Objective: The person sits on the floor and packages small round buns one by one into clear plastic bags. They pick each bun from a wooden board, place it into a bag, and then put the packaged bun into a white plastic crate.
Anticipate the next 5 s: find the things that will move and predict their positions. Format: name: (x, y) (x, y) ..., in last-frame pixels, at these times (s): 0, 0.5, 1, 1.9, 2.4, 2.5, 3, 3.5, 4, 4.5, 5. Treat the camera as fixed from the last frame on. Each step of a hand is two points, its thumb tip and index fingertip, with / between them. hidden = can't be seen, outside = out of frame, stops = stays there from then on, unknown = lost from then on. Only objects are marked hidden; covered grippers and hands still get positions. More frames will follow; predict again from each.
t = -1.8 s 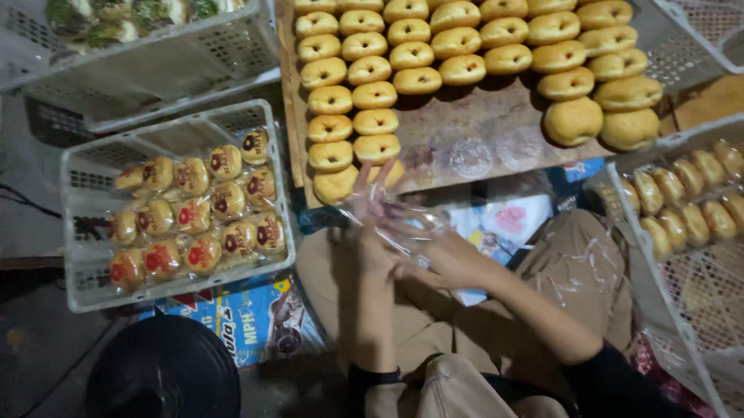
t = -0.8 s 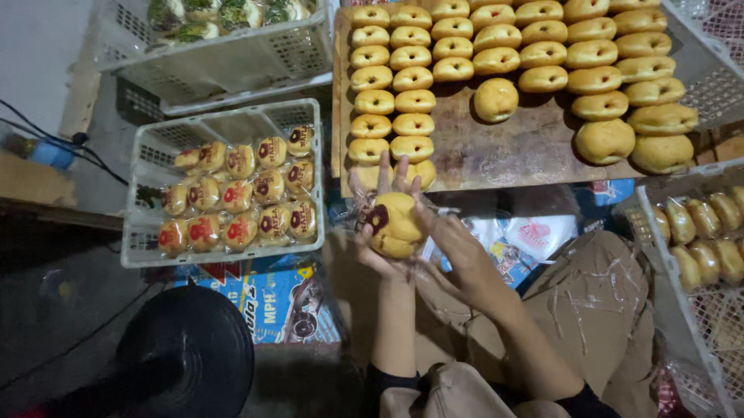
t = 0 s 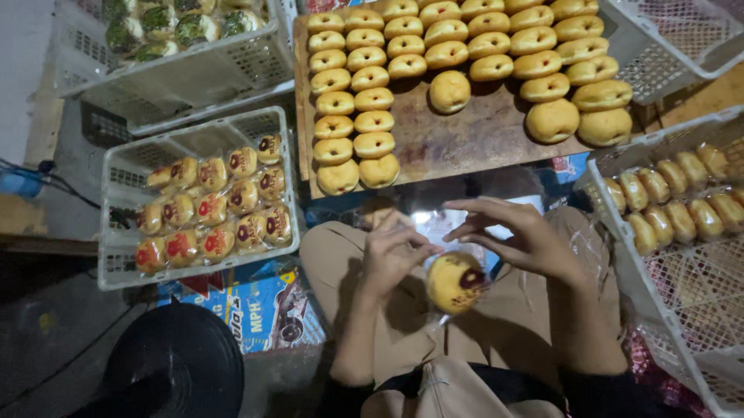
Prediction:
round golden bun: (453, 282) (442, 242) (385, 245) (392, 218) (385, 220) (401, 231) (409, 275) (382, 277) (360, 269) (387, 230) (386, 234)
clear bag with brown logo: (457, 280) (443, 251) (385, 241) (394, 221) (386, 222) (401, 233) (410, 273) (383, 274) (362, 273) (390, 233) (386, 235)
bagged golden bun: (378, 214) (378, 214) (378, 214) (378, 214) (378, 214) (378, 214) (378, 214) (378, 214) (378, 214) (395, 212) (412, 211)
left hand: (430, 250)/(424, 241) (441, 264)/(441, 249) (355, 232)/(354, 233) (392, 202)/(387, 202) (370, 191)/(375, 191) (372, 194)/(377, 199) (382, 250)/(392, 247) (345, 250)/(348, 250) (345, 282)/(345, 289) (384, 217)/(375, 211) (398, 218)/(386, 207)
right hand: (463, 246)/(450, 219) (470, 269)/(465, 256) (409, 228)/(413, 232) (414, 197)/(422, 191) (408, 234)/(394, 221) (413, 230)/(405, 220) (417, 244)/(415, 244) (403, 235)/(405, 243) (379, 265)/(390, 257) (384, 165)/(387, 156) (416, 187)/(419, 191)

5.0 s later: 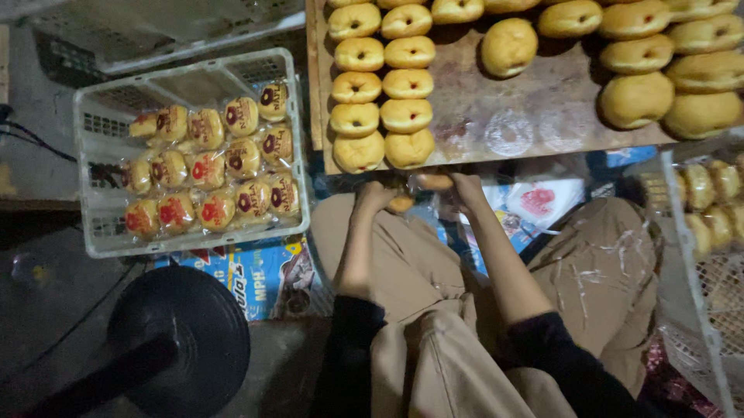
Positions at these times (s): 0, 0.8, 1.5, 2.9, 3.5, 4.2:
round golden bun: (400, 203) (380, 307) (430, 308) hidden hidden hidden
round golden bun: (508, 48) (508, 48) (508, 48) (508, 48) (508, 48) (406, 207)
clear bag with brown logo: (400, 203) (381, 309) (430, 309) hidden hidden hidden
clear bag with red logo: hidden hidden hidden (510, 223) (340, 174) (383, 196)
bagged golden bun: (432, 181) (361, 282) (423, 280) (730, 281) stops
left hand: (415, 186)/(401, 172) (389, 318)/(322, 265) (420, 353)/(398, 263) (513, 218)/(484, 178) (313, 167)/(317, 158) (347, 201)/(359, 167)
right hand: (438, 153)/(440, 155) (385, 323)/(368, 254) (427, 330)/(420, 277) (527, 208)/(523, 200) (457, 76)/(497, 40) (415, 240)/(449, 189)

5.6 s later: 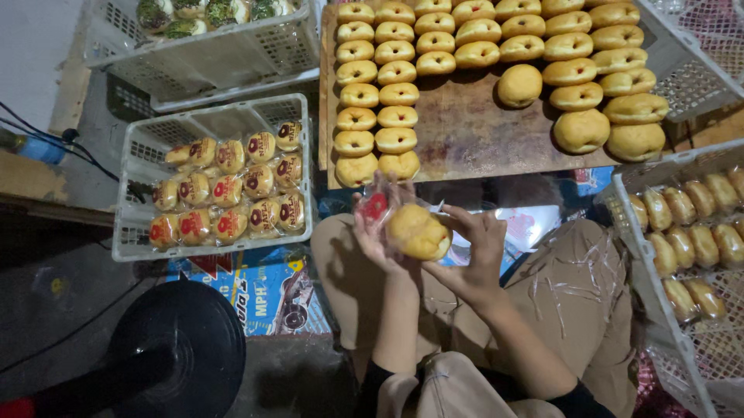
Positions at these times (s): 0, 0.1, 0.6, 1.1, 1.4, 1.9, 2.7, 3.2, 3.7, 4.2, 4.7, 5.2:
round golden bun: (417, 232) (416, 221) (375, 213) (418, 229) (462, 268) (468, 229) (412, 257) (393, 246) (403, 219) stops
round golden bun: (581, 130) (581, 130) (581, 130) (581, 130) (581, 130) (581, 130) (581, 130) (581, 130) (581, 130) (581, 130) (579, 130) (436, 204)
clear bag with red logo: (389, 216) (398, 212) (368, 214) (404, 230) (462, 269) (468, 239) (412, 252) (392, 248) (403, 219) stops
clear bag with red logo: hidden hidden hidden hidden hidden hidden hidden hidden (524, 234) (569, 235) (411, 196) (425, 202)
left hand: (354, 214)/(355, 192) (381, 219)/(378, 186) (383, 215)/(380, 181) (388, 250)/(358, 223) (457, 244)/(441, 236) (453, 241)/(447, 233) (394, 213)/(395, 217) (372, 238)/(366, 246) (438, 235)/(422, 215) (558, 263)/(572, 254) (382, 189)/(399, 181) (411, 198)/(426, 179)
right hand: (417, 258)/(441, 206) (411, 243)/(455, 192) (408, 231)/(426, 189) (425, 259)/(407, 213) (485, 227)/(503, 192) (474, 247)/(472, 235) (454, 256)/(440, 219) (483, 231)/(499, 226) (533, 207)/(538, 205) (553, 250)/(557, 228) (550, 138)/(592, 119) (442, 238)/(478, 178)

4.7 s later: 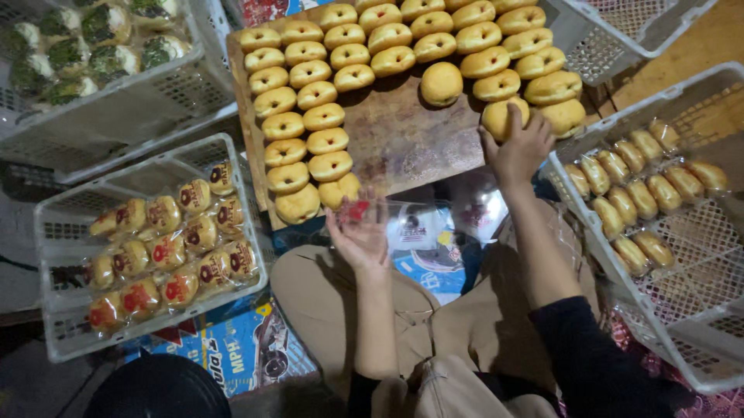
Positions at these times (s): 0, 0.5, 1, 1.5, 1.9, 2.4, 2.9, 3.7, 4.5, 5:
round golden bun: (505, 117) (381, 226) (426, 304) (422, 269) (371, 279) (346, 264) (353, 254) (364, 238) hidden hidden
round golden bun: (496, 85) (496, 85) (496, 85) (496, 85) (496, 85) (496, 85) (496, 85) (494, 96) (352, 253) (420, 303)
clear bag with red logo: (362, 214) (376, 218) (427, 297) (420, 273) (371, 275) (346, 266) (352, 256) (364, 238) hidden hidden
clear bag with red logo: hidden hidden hidden hidden hidden (471, 217) (475, 217) (299, 260) (351, 252) (421, 294)
left hand: (329, 214)/(345, 201) (360, 219)/(371, 193) (412, 249)/(407, 239) (415, 291)/(413, 281) (337, 253)/(342, 254) (326, 264)/(324, 273) (389, 230)/(369, 233) (271, 260)/(287, 243) (358, 254)/(321, 223) (410, 291)/(406, 287)
right hand: (482, 127)/(515, 101) (397, 255)/(416, 191) (436, 270)/(418, 224) (446, 288)/(436, 281) (393, 264)/(394, 248) (459, 210)/(467, 204) (481, 203)/(486, 199) (478, 118)/(507, 82) (385, 258)/(398, 204) (447, 263)/(422, 250)

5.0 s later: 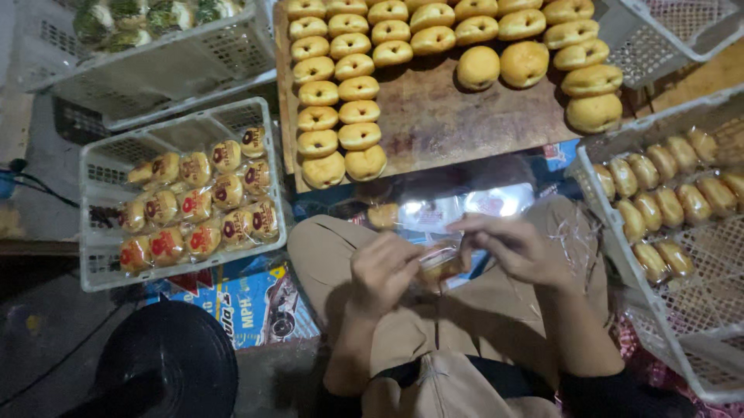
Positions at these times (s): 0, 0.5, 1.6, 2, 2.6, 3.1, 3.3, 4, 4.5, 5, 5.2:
round golden bun: (438, 262) (419, 271) (373, 227) (380, 239) (382, 216) stops
round golden bun: (524, 64) (524, 64) (524, 64) (524, 64) (524, 64) (524, 64) (523, 61) (369, 198) (444, 263) (432, 248) (408, 258)
clear bag with red logo: (438, 259) (420, 271) (374, 226) (379, 241) (382, 216) stops
clear bag with red logo: hidden hidden hidden hidden (487, 216) (428, 206) (363, 204) (365, 197) (447, 263) (434, 267) (406, 262)
left hand: (425, 262)/(422, 258) (410, 272)/(413, 265) (345, 230)/(345, 228) (357, 236)/(354, 244) (460, 211)/(431, 184) (398, 180)/(410, 173) (337, 202)/(352, 191) (363, 204)/(345, 178) (425, 238)/(414, 229) (436, 262)/(439, 249) (386, 256)/(385, 249)
right hand: (465, 238)/(443, 222) (512, 220)/(504, 215) (399, 216)/(405, 230) (432, 239)/(440, 246) (497, 207)/(494, 204) (460, 214)/(457, 185) (501, 83)/(549, 42) (396, 237)/(381, 201) (472, 221)/(464, 198) (447, 269)/(444, 262) (531, 202)/(539, 172)

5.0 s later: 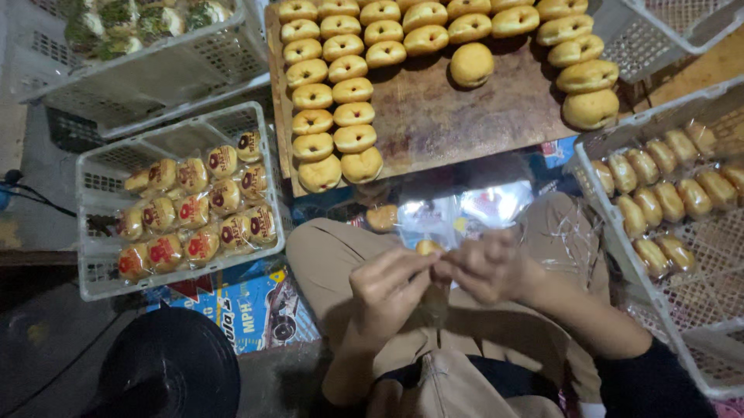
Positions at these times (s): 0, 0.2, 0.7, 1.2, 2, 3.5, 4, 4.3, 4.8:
round golden bun: hidden hidden hidden hidden hidden (347, 284) (348, 309) (387, 266) outside
round golden bun: hidden hidden hidden hidden hidden (359, 304) (360, 327) (390, 286) outside
round golden bun: (382, 218) (382, 218) (382, 218) (382, 218) (382, 218) (370, 317) (370, 341) (399, 300) (738, 247)
round golden bun: (429, 252) (405, 264) (357, 265) (364, 243) (375, 210) (370, 335) (375, 354) (410, 314) (735, 250)
clear bag with red logo: hidden hidden hidden hidden hidden (347, 284) (348, 306) (387, 266) outside
clear bag with red logo: hidden hidden hidden hidden hidden (359, 304) (360, 327) (390, 286) outside
clear bag with red logo: (382, 218) (382, 218) (382, 218) (382, 218) (382, 218) (370, 317) (370, 341) (399, 300) (738, 247)
clear bag with red logo: (432, 269) (404, 265) (361, 270) (368, 248) (378, 214) (377, 335) (378, 356) (404, 316) (726, 253)
left hand: (435, 265)/(437, 252) (384, 260)/(383, 253) (343, 275)/(341, 279) (364, 193)/(356, 187) (366, 190)/(369, 193) (399, 358)/(322, 302) (396, 380)/(327, 314) (409, 346)/(380, 246) (441, 254)/(453, 233)
right hand: (446, 270)/(443, 263) (530, 199)/(537, 169) (379, 260)/(379, 266) (376, 173)/(397, 155) (369, 188)/(387, 178) (384, 351)/(351, 307) (377, 366)/(343, 318) (404, 338)/(390, 281) (713, 237)/outside

